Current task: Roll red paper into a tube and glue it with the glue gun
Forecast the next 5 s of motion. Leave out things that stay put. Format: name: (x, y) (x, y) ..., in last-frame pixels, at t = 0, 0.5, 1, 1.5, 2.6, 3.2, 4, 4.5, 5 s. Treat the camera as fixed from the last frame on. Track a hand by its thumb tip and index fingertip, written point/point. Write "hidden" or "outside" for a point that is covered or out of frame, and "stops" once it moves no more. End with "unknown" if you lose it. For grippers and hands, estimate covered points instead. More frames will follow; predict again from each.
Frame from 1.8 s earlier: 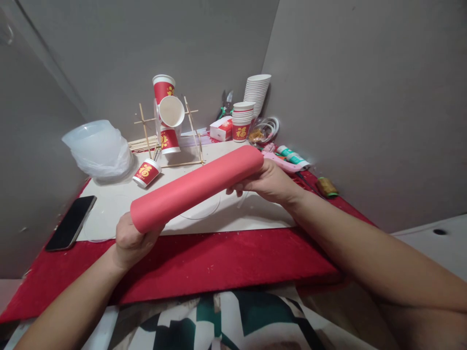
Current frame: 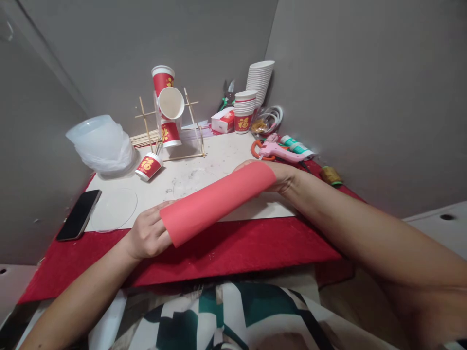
red paper sheet: (217, 200) (222, 178) (217, 176) (206, 191) (206, 188) (205, 189) (206, 187) (218, 160) (219, 157)
left hand: (177, 234)/(181, 239) (169, 210)/(176, 203) (168, 188)/(176, 191) (177, 200)/(179, 199) (174, 202)/(177, 200) (176, 201)/(177, 196) (177, 200)/(176, 195) (166, 185)/(168, 182) (178, 200)/(182, 193)
right hand: (242, 183)/(238, 182) (237, 154)/(229, 154) (231, 173)/(233, 175) (227, 184)/(224, 181) (230, 181)/(224, 180) (229, 186)/(225, 183) (229, 184)/(229, 180) (238, 163)/(239, 158) unknown

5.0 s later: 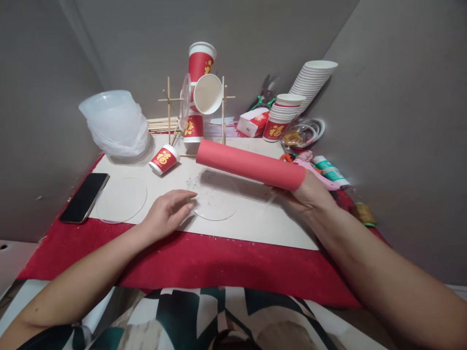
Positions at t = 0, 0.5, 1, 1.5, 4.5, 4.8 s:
red paper sheet: (248, 167) (249, 164) (250, 161) (241, 179) (245, 166) (248, 161)
clear round plastic lid: (213, 197) (218, 199) (218, 204) (218, 211) stops
left hand: (194, 206)/(198, 198) (208, 238)/(212, 212) (218, 260)/(228, 236) (183, 183)/(189, 189) (181, 180)/(185, 173) (207, 226)/(209, 193)

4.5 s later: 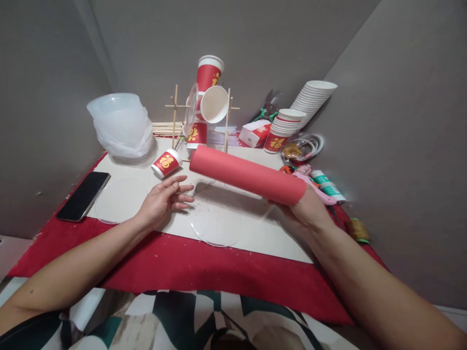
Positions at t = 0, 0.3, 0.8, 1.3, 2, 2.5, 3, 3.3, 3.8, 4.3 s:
red paper sheet: (247, 175) (250, 171) (244, 174) (232, 182) (217, 199) (209, 198) (210, 194) (212, 191) (212, 195) (215, 194)
clear round plastic lid: (217, 218) (220, 218) (237, 238) stops
left hand: (183, 184)/(187, 178) (207, 232)/(210, 199) (211, 238)/(213, 221) (181, 182)/(187, 183) (180, 190)/(183, 186) (177, 185)/(181, 181) (168, 166)/(182, 173) (169, 164)/(180, 173) (170, 171)/(181, 170) (172, 179)/(179, 179)
right hand: (266, 192)/(270, 187) (271, 185)/(275, 178) (271, 187)/(273, 180) (257, 190)/(259, 192) (244, 210)/(247, 206) (244, 215)/(237, 204) (241, 213)/(238, 211) (243, 211)/(239, 205) (245, 209)/(240, 204) (247, 205)/(244, 199)

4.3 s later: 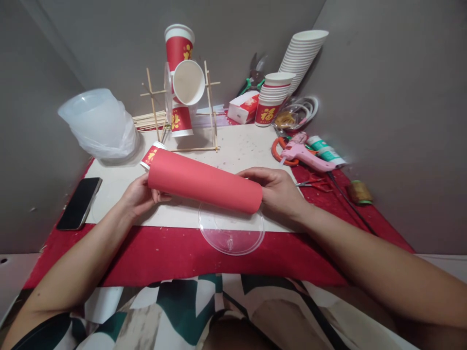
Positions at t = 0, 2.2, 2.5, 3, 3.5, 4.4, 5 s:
red paper sheet: (204, 182) (223, 188) (213, 191) (209, 190) (206, 191) (217, 192) (212, 176)
left hand: (160, 175)/(166, 173) (184, 199)/(191, 186) (165, 173)/(166, 171) (164, 172)/(165, 175) (169, 174)/(166, 180) (199, 225)/(206, 217) (199, 216)/(206, 214)
right hand: (237, 188)/(233, 183) (247, 172)/(244, 168) (238, 184)/(239, 186) (239, 185)/(242, 194) (258, 159)/(256, 169) (247, 170)/(246, 179) (242, 225)/(229, 208)

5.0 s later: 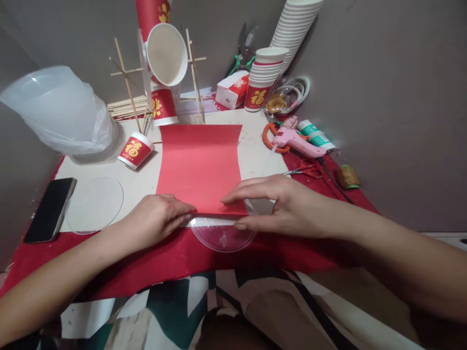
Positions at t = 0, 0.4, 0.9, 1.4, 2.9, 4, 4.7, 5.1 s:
left hand: (189, 217)/(196, 213) (192, 212)/(194, 213) (187, 205)/(189, 201) (186, 206)/(191, 204) (187, 203)/(192, 198) (184, 197)/(190, 190) (187, 205)/(186, 199) (188, 203)/(189, 197)
right hand: (235, 226)/(221, 207) (228, 205)/(230, 212) (228, 202)/(220, 199) (224, 219)/(218, 206) (229, 200)/(219, 197) (230, 193)/(227, 192) (231, 193)/(227, 189) (229, 199)/(222, 189)

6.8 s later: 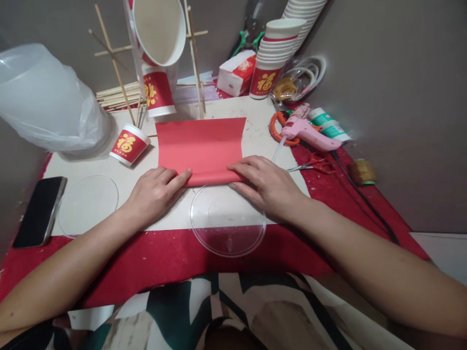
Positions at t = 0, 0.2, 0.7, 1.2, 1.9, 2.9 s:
red paper sheet: (201, 153) (201, 152) (209, 154) (217, 140) (219, 150) (246, 177)
left hand: (183, 186)/(189, 173) (182, 186)/(187, 175) (186, 181)/(186, 172) (180, 151)/(184, 147) (186, 165)/(182, 155) (184, 182)/(199, 169)
right hand: (232, 182)/(227, 170) (231, 183)/(226, 169) (235, 182)/(228, 157) (277, 144)/(332, 75) (318, 139)/(428, 45) (308, 194)/(268, 191)

